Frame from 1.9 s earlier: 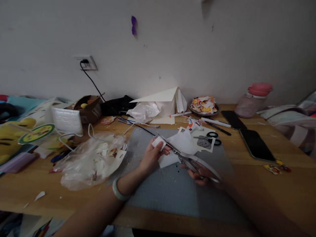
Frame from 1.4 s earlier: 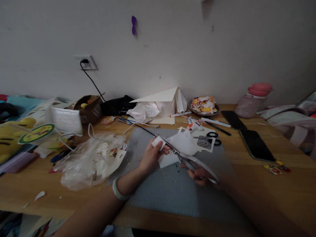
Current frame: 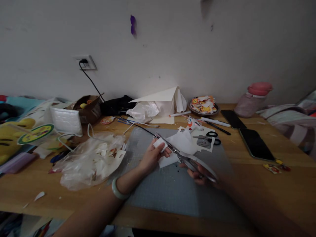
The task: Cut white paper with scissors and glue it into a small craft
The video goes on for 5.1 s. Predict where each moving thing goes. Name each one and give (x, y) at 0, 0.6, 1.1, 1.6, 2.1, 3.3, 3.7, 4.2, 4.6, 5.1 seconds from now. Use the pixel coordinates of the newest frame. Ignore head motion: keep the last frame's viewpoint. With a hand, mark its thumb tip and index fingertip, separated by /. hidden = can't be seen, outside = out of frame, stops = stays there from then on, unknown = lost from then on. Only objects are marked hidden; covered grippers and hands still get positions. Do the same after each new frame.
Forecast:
large silver scissors: (186, 159) (186, 159) (186, 157) (186, 156) (186, 155) (186, 156) (185, 156) (188, 155) (188, 153) (188, 153)
right hand: (197, 170)/(183, 171) (199, 170)/(183, 170) (196, 174)/(182, 166) (199, 161)/(185, 169) (198, 159)/(184, 168) (196, 160)/(184, 168) (196, 161)/(184, 168) (201, 161)/(184, 167) (201, 156)/(183, 164) (201, 158)/(184, 165)

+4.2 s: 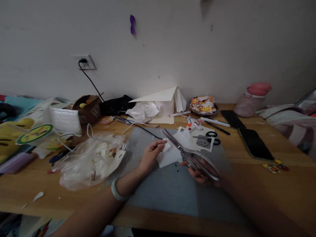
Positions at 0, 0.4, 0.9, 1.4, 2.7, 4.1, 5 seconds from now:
left hand: (165, 146)/(166, 143) (165, 145)/(164, 140) (164, 144)/(161, 142) (162, 143)/(165, 140) (166, 145)/(163, 143) (167, 146)/(159, 140) (167, 146)/(160, 140)

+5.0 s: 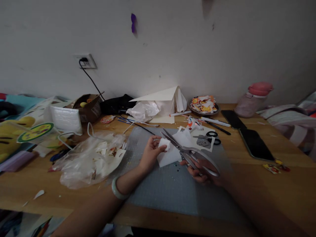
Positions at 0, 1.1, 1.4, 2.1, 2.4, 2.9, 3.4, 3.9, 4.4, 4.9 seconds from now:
small white paper piece: (164, 144) (162, 144) (157, 140) (159, 140) stops
left hand: (167, 145)/(160, 140) (165, 144)/(159, 143) (160, 139)/(157, 140) (163, 139)/(161, 141) stops
right hand: (196, 161)/(182, 165) (196, 162)/(182, 165) (198, 164)/(184, 169) (197, 165)/(183, 170) (198, 165)/(184, 171) (197, 166)/(183, 171) (193, 167)/(182, 170) (198, 162)/(183, 170) (198, 163)/(184, 171) (193, 172)/(181, 169)

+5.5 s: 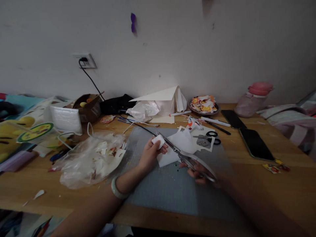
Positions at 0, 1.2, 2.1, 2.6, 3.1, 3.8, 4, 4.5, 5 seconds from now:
small white paper piece: (159, 141) (160, 141) (162, 143) (162, 142) (161, 142) (165, 146) (165, 145) (160, 142) (159, 141)
left hand: (163, 141)/(160, 142) (163, 142)/(161, 142) (165, 143)/(164, 142) (165, 141)/(163, 142) (164, 142)/(162, 142) (168, 146)/(165, 143) (168, 146)/(163, 145) (162, 142)/(162, 145) (162, 139)/(161, 144)

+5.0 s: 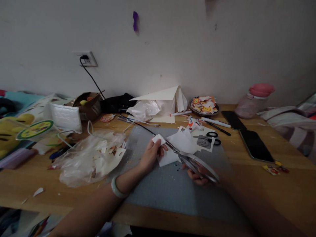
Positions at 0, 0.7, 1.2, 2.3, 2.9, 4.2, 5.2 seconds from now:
left hand: (162, 138)/(161, 143) (163, 139)/(162, 142) (162, 139)/(163, 142) (159, 138)/(158, 134) (162, 140)/(159, 141) (162, 140)/(161, 143) (162, 140)/(161, 143)

